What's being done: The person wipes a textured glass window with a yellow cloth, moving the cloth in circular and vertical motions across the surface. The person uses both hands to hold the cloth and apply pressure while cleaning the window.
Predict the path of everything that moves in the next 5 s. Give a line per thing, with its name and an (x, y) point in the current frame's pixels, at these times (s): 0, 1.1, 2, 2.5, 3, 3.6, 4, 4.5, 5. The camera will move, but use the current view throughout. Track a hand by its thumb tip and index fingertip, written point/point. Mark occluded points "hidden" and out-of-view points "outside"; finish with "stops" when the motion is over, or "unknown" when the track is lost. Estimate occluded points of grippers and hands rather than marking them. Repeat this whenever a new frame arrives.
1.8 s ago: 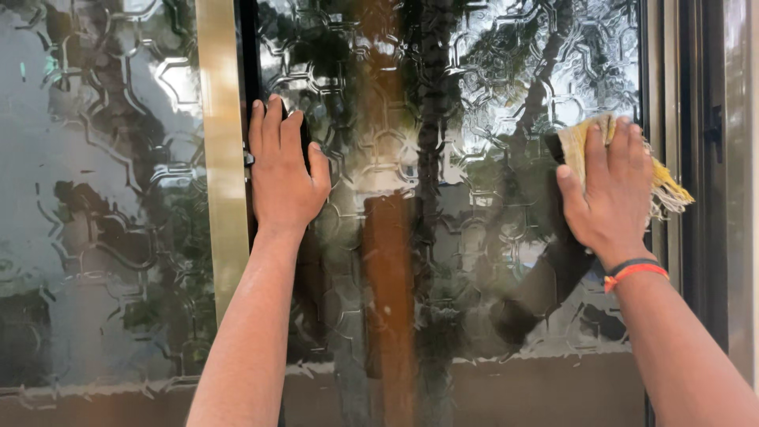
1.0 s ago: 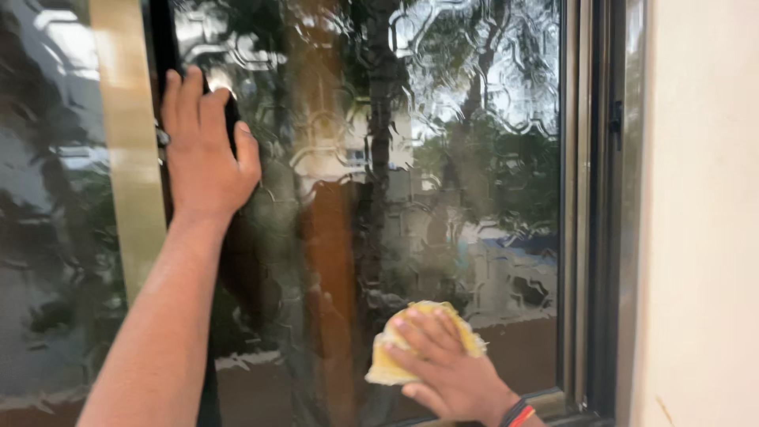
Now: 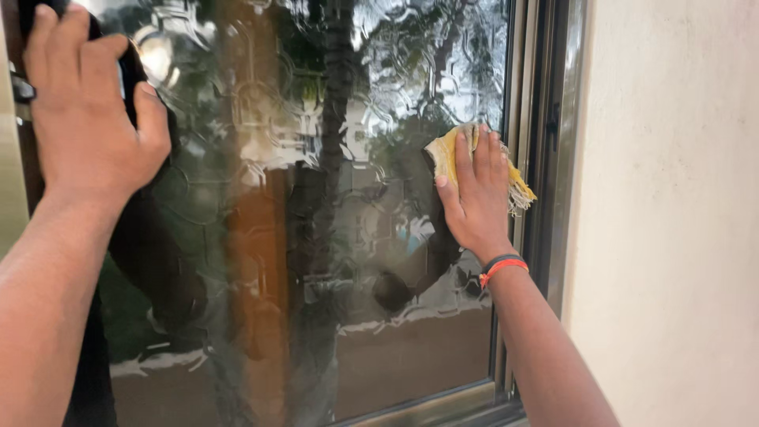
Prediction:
yellow cloth: (478, 166) (417, 353) (349, 267) (343, 152) (189, 253) (171, 405) (160, 318) (176, 139) (169, 364)
left hand: (124, 105)/(113, 66) (135, 96)/(116, 47) (139, 86)/(116, 35) (174, 101)/(157, 96) unknown
right hand: (443, 179)/(464, 135) (384, 393)/(382, 342) (314, 314)/(301, 260) (285, 167)/(310, 111) (129, 315)/(123, 239) outside/(97, 422) (128, 381)/(93, 335) (117, 182)/(105, 113) (138, 425)/(98, 376)

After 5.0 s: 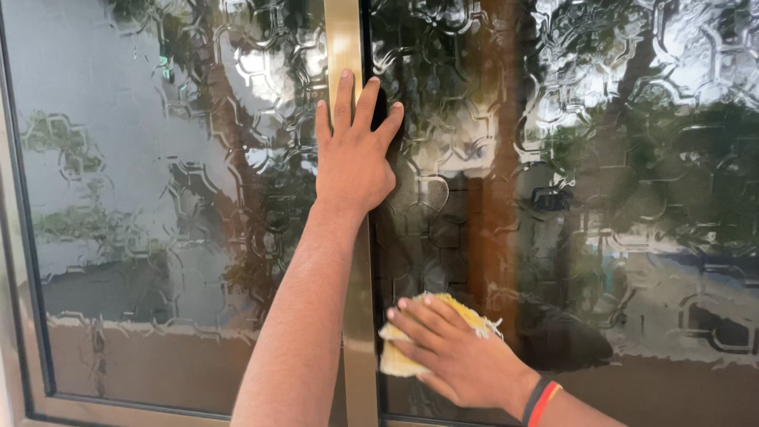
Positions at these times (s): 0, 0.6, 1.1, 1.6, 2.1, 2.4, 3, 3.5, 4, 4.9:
yellow cloth: (434, 334) (439, 363) (509, 185) (443, 211) (434, 305) (435, 363) (574, 141) (434, 213) (448, 346) (463, 79)
left hand: (370, 153)/(396, 107) (373, 155)/(397, 107) (372, 154)/(396, 108) (384, 155)/(397, 111) (378, 158)/(399, 113) (377, 164)/(398, 113) (378, 163)/(400, 118) (392, 168)/(400, 116) (377, 161)/(397, 120) (373, 162)/(390, 119)
right hand: (417, 375)/(392, 333) (431, 393)/(404, 367) (472, 208)/(459, 165) (419, 229)/(408, 192) (419, 337)/(392, 300) (420, 388)/(392, 372) (537, 157)/(544, 108) (410, 233)/(396, 193) (447, 372)/(410, 351) (440, 86)/(436, 34)

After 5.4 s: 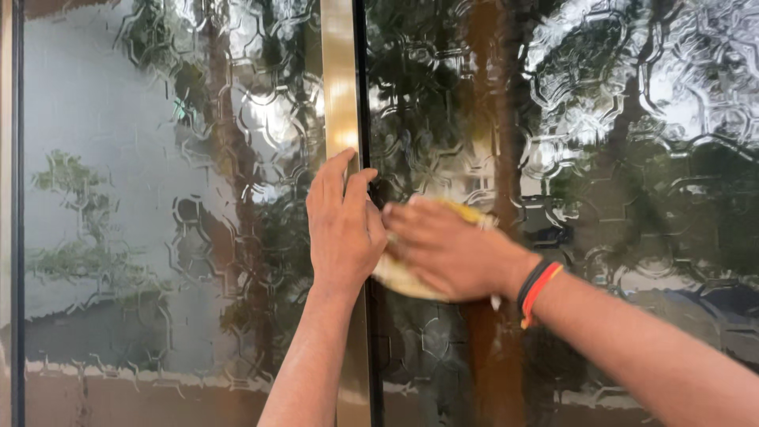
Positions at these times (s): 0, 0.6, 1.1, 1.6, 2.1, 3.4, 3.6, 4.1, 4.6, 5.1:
yellow cloth: (433, 247) (556, 57) (413, 128) (431, 149) (632, 47) (429, 88) (450, 78) outside (568, 33) (486, 66)
left hand: (364, 204)/(370, 172) (373, 207)/(376, 172) (375, 207)/(378, 181) (373, 208)/(374, 185) (374, 209)/(374, 190) (391, 135)/(375, 99) (384, 123)/(369, 91) (367, 98)/(356, 80) (368, 82)/(353, 70) (364, 82)/(349, 71)
right hand: (414, 257)/(388, 223) (535, 65)/(545, 40) (380, 146)/(374, 121) (412, 161)/(395, 120) (587, 26)/outside (402, 95)/(406, 54) (429, 88)/(429, 44) (758, 39)/outside (529, 50)/outside (471, 76)/(466, 31)

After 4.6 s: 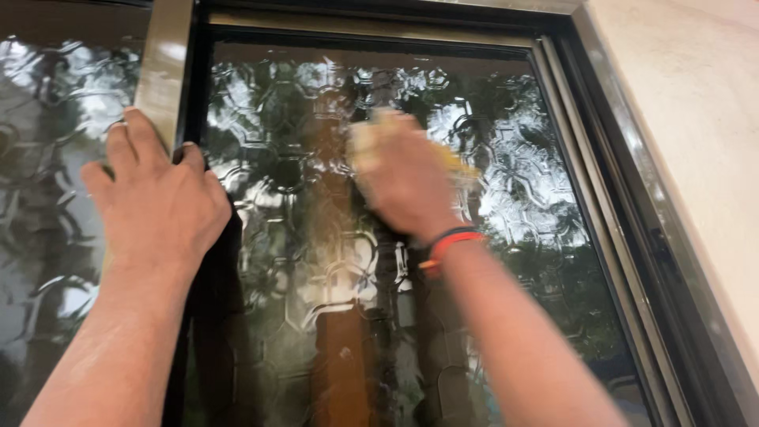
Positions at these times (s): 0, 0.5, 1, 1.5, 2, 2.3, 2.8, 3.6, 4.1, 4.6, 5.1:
yellow cloth: (403, 157) (333, 175) (553, 161) (530, 155) (313, 156) (310, 184) (337, 250) (467, 223) (515, 186) (531, 157) (528, 128)
left hand: (202, 177)/(184, 162) (198, 177)/(180, 163) (185, 183)/(174, 163) (192, 180)/(178, 157) (198, 176)/(180, 156) (193, 190)/(181, 170) (194, 196)/(181, 175) (179, 204)/(169, 174) (193, 191)/(171, 176) (267, 176)/(251, 134) (276, 166)/(212, 119)
right hand: (372, 166)/(390, 122) (318, 183)/(313, 142) (532, 164)/(541, 131) (504, 145)/(518, 117) (287, 164)/(289, 125) (286, 197)/(285, 155) (313, 272)/(304, 221) (441, 239)/(438, 188) (488, 194)/(494, 149) (504, 156)/(516, 121) (485, 119)/(513, 93)

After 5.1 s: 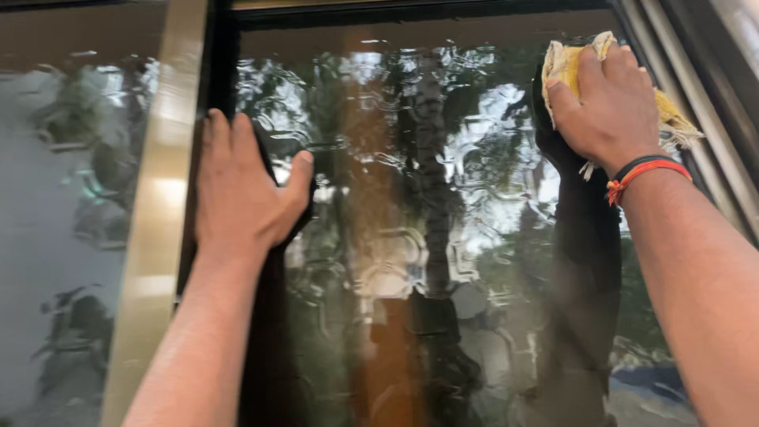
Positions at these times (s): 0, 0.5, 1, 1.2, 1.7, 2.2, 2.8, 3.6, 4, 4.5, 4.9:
yellow cloth: (605, 95) (304, 108) (427, 75) (605, 69) (323, 80) (424, 65) (599, 76) (680, 269) (697, 325) (710, 358) (713, 365)
left hand: (303, 160)/(236, 115) (291, 164)/(224, 108) (278, 164)/(229, 116) (279, 165)/(236, 123) (280, 167)/(232, 123) (279, 169)/(233, 121) (279, 167)/(244, 129) (282, 174)/(253, 144) (289, 228)/(252, 187) (288, 261)/(255, 217) (281, 314)/(258, 265)
right hand: (548, 88)/(584, 53) (267, 117)/(275, 77) (400, 85)/(407, 39) (562, 63)/(582, 39) (292, 85)/(297, 69) (405, 66)/(405, 43) (579, 72)/(586, 63) (650, 274)/(655, 217) (669, 332)/(673, 270) (677, 362)/(681, 293) (677, 372)/(680, 302)

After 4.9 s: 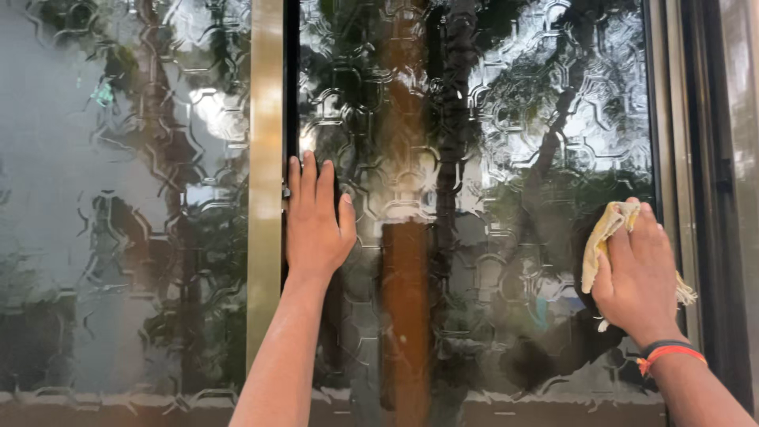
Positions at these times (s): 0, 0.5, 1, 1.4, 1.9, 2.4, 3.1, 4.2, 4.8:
yellow cloth: (624, 251) (623, 249) (625, 242) (561, 146) (430, 186) (458, 255) (597, 215) (419, 205) (416, 258)
left hand: (343, 198)/(327, 164) (344, 225)/(329, 189) (345, 237)/(328, 201) (345, 237)/(329, 202) (345, 237)/(328, 200) (345, 239)/(328, 201) (346, 242)/(331, 203) (361, 248)/(343, 197) (359, 247)/(328, 198)
right hand: (601, 255)/(617, 212) (601, 257)/(618, 211) (602, 243)/(621, 204) (531, 137)/(561, 108) (397, 190)/(413, 147) (430, 268)/(423, 221) (577, 223)/(594, 182) (382, 207)/(402, 163) (380, 269)/(386, 222)

